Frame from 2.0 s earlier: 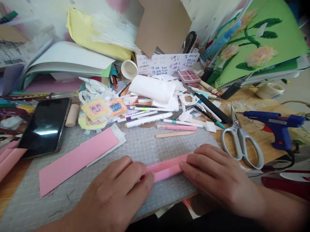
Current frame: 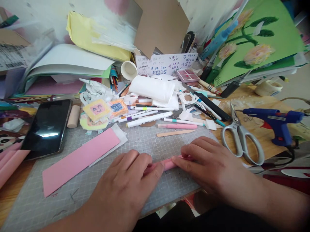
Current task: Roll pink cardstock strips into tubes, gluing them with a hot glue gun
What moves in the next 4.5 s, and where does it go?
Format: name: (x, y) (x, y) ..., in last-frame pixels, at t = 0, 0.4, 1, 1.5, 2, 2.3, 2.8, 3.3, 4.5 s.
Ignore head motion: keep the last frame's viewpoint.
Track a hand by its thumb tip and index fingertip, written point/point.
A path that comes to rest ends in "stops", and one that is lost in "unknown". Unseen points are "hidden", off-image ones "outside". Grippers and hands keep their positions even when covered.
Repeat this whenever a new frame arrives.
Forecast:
pink cardstock strip: (167, 164) (164, 165) (155, 168) (156, 167) (165, 162) (168, 162) (178, 163) (219, 188) hidden
left hand: (147, 174)/(162, 166) (148, 175)/(164, 159) (144, 183)/(148, 168) (144, 172)/(150, 170) (151, 167)/(154, 169) (151, 166)/(155, 166) (153, 168)/(154, 169) (186, 177)/(181, 181) (164, 229)/outside
right hand: (184, 165)/(178, 164) (184, 165)/(175, 160) (189, 180)/(171, 158) (189, 163)/(170, 157) (184, 159)/(173, 152) (190, 156)/(180, 147) (200, 158)/(193, 147) (221, 176)/(221, 174) unknown

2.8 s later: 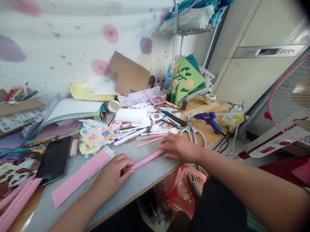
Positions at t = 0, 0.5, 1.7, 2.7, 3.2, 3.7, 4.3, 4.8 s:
pink cardstock strip: (146, 160) (153, 158) (124, 185) (121, 204) (121, 203) outside outside outside
pink cardstock strip: (81, 177) (81, 177) (81, 177) (81, 177) (81, 177) (81, 177) (81, 177) (94, 170)
left hand: (133, 168)/(135, 171) (147, 163)/(147, 168) (130, 185)/(124, 202) (96, 215)/(102, 215) (123, 214)/outside outside outside (76, 195)/(79, 189)
right hand: (165, 155)/(160, 149) (159, 155)/(160, 154) (130, 175)/(136, 172) (136, 165)/(145, 162) (130, 178)/(143, 175) (124, 183)/(128, 172) (135, 183)/(136, 180) (151, 183)/(151, 181)

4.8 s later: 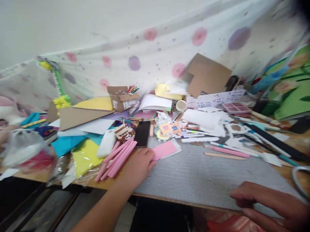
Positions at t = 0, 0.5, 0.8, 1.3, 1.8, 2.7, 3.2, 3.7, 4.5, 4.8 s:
blue hot glue gun: outside outside outside outside outside (282, 168) (236, 170) (222, 171) (222, 175) (221, 175)
pink cardstock strip: (162, 151) (153, 142) (197, 163) (225, 180) (230, 175) (216, 179) (210, 182) (207, 188) (205, 186) (204, 185)
left hand: (151, 161)/(152, 158) (144, 148)/(145, 151) (178, 158)/(176, 162) (203, 166)/(196, 171) (210, 180)/(216, 180) (226, 205)/(228, 201) (231, 211)/(232, 208) (232, 226)/(235, 223) (239, 216)/(229, 198) (239, 214)/(230, 198)

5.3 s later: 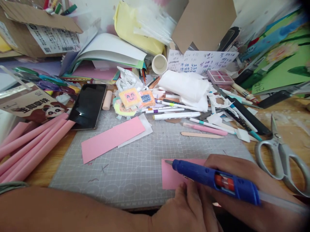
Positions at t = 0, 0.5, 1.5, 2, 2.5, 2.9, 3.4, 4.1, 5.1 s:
blue hot glue gun: (218, 180) (223, 181) (230, 181) (240, 184) (243, 185) (249, 184) (254, 185) (263, 189) (266, 190)
pink cardstock strip: (180, 178) (181, 177) (184, 176) (186, 176) (187, 176) (188, 175) stops
right hand: (212, 189)/(210, 189) (211, 188)/(210, 188) (215, 191)/(218, 195) (220, 191)/(213, 185) (226, 190)/(229, 196) (230, 192)/(224, 191) (235, 197)/(242, 202) (246, 193)/(252, 201) (247, 195)/(255, 202)

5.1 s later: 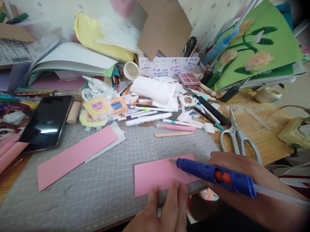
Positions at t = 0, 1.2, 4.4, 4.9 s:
blue hot glue gun: (217, 176) (221, 178) (243, 162) outside
left hand: (177, 218)/(183, 201) (184, 228)/(183, 207) (180, 224)/(180, 208) unknown
right hand: (212, 184)/(217, 189) (213, 186)/(219, 189) (235, 166)/(239, 172) (274, 116)/(266, 119)

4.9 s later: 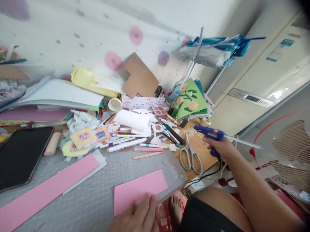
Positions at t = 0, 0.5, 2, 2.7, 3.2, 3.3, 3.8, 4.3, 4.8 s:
blue hot glue gun: (211, 135) (208, 141) stops
pink cardstock strip: (143, 190) (144, 187) (144, 190) (141, 193) (137, 201) (136, 201) (136, 201) (138, 200) (139, 198)
right hand: (203, 138)/(202, 140) (201, 143)/(202, 143) (170, 193)/(163, 185) (165, 190)/(161, 191) (163, 188)/(157, 189) (164, 187)/(156, 191) (160, 193)/(151, 190) (150, 202)/(148, 197) (150, 197)/(146, 199)

